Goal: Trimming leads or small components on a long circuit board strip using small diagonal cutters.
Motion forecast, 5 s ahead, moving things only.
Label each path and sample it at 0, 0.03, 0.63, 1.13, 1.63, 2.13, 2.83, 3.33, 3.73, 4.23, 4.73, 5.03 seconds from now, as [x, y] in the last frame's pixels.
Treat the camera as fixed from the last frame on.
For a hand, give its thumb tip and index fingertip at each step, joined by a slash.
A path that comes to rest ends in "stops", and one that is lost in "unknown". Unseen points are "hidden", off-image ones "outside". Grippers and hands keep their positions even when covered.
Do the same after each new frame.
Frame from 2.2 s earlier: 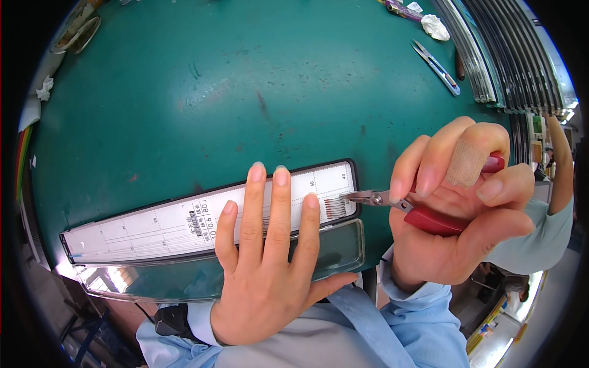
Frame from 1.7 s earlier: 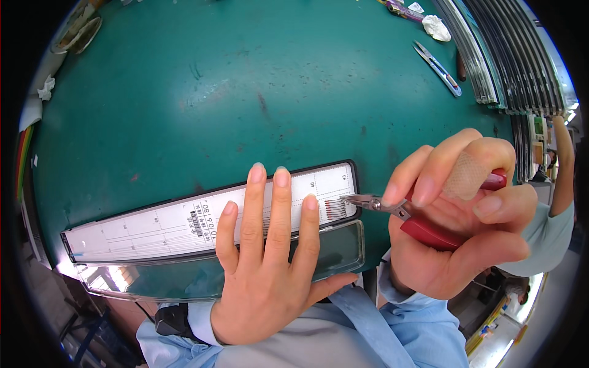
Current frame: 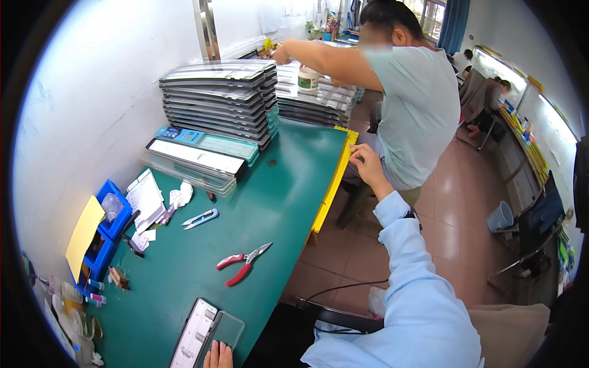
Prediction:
thin fishing line with hook: hidden hidden hidden hidden hidden [171, 360] outside outside outside outside stops
left hand: outside/[228, 348] outside/[228, 347] outside/[231, 352] [249, 365]/[255, 331] outside outside outside outside outside outside stops
right hand: [351, 160]/[353, 156] [352, 160]/[353, 156] [362, 187]/[363, 186] unknown

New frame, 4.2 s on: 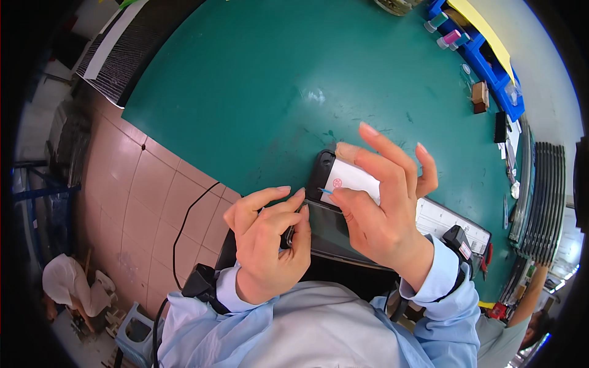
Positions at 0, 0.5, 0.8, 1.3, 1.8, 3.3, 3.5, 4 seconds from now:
red-handled pliers: [486, 259] [486, 259] [486, 259] [486, 259] [486, 259] [486, 259] [486, 259] [497, 255]
left hand: [300, 210]/[299, 214] [300, 211]/[299, 213] [301, 211]/[299, 214] [300, 211]/[299, 217] [290, 207]/[316, 188] [422, 250]/[447, 228] [425, 251]/[445, 225] [422, 273]/[447, 225]
right hand: [345, 197]/[355, 205] [344, 197]/[347, 203] [346, 201]/[351, 199] [343, 197]/[345, 200] [359, 207]/[364, 197] [449, 228]/[460, 220] [454, 234]/[469, 220] [485, 255]/[503, 241]

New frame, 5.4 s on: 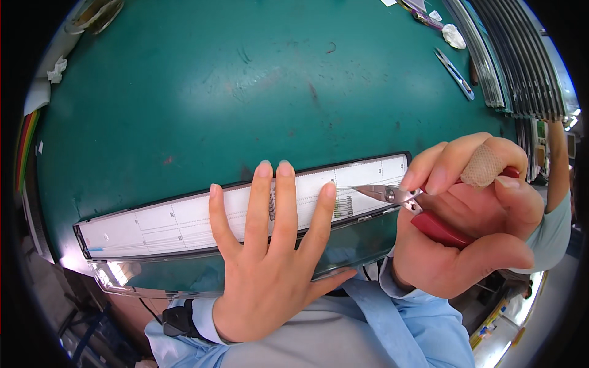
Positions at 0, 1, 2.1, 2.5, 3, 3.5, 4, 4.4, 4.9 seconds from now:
red-handled pliers: [412, 202] [407, 214] [473, 202] [372, 44] [421, 108] [389, 140] [444, 187] [441, 200] [441, 208]
thin fishing line with hook: [342, 188] [348, 193] hidden hidden hidden hidden [367, 180] [385, 186] [386, 191]
left hand: [338, 272]/[326, 191] [339, 271]/[324, 197] [339, 267]/[321, 192] [341, 261]/[314, 193] [319, 268]/[298, 203] [361, 248]/[350, 186] [367, 261]/[353, 187] [372, 265]/[353, 190] [375, 269]/[358, 198]
right hand: [518, 293]/[526, 181] [510, 302]/[505, 191] [549, 273]/[547, 165] [347, 54]/[342, 43] [381, 105]/[396, 99] [377, 172]/[384, 166] [525, 239]/[497, 173] [522, 264]/[512, 184] [517, 277]/[506, 205]

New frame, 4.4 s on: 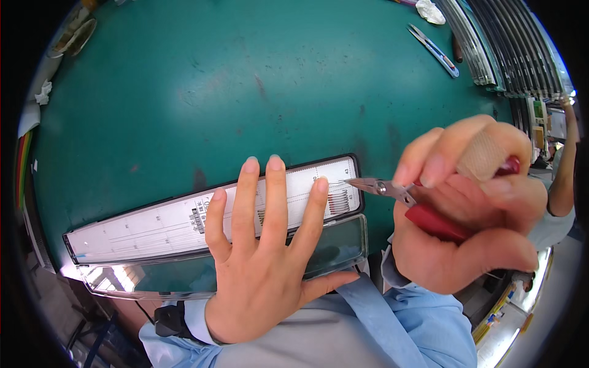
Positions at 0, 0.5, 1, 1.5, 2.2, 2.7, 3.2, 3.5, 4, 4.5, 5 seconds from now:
red-handled pliers: [409, 197] [408, 207] [405, 205] [405, 196] [406, 203] [409, 195] [407, 200] [405, 199] [398, 206] [410, 197] [403, 204]
right hand: [526, 285]/[510, 168] [516, 307]/[502, 203] [487, 302]/[486, 204] [525, 289]/[495, 187] [526, 293]/[499, 202] [527, 271]/[493, 183] [520, 295]/[498, 200] [534, 285]/[510, 170] [523, 293]/[488, 200] [524, 286]/[505, 184] [522, 294]/[498, 199]

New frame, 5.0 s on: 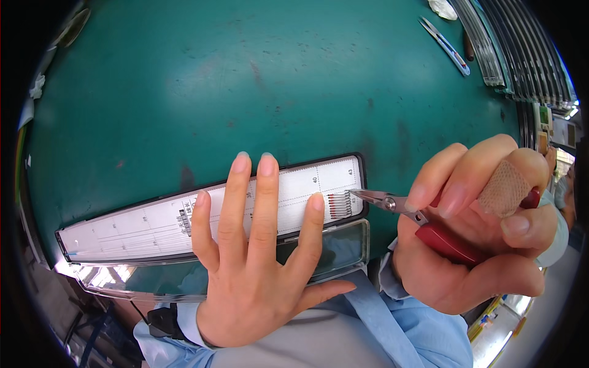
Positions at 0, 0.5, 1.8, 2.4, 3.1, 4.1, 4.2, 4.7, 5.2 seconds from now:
red-handled pliers: [420, 214] [421, 219] [427, 227] [425, 226] [424, 223] [422, 201] [422, 202] [413, 212] [413, 213]
right hand: [527, 315]/[525, 223] [518, 325]/[518, 252] [541, 283]/[514, 251] [532, 307]/[514, 253] [525, 315]/[514, 250] [545, 286]/[529, 183] [542, 288]/[529, 190] [534, 310]/[523, 205] [532, 313]/[515, 213]

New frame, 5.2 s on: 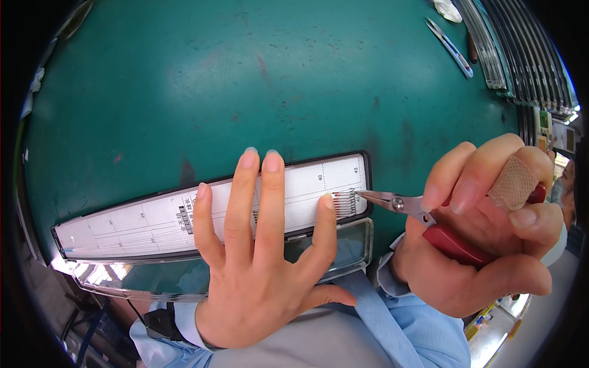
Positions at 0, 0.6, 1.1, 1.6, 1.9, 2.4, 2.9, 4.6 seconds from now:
right hand: [537, 311]/[528, 214] [541, 300]/[534, 205] [536, 308]/[526, 218] [532, 312]/[517, 224] [529, 321]/[527, 231] [536, 314]/[532, 234] [528, 323]/[522, 245] [534, 320]/[534, 224]

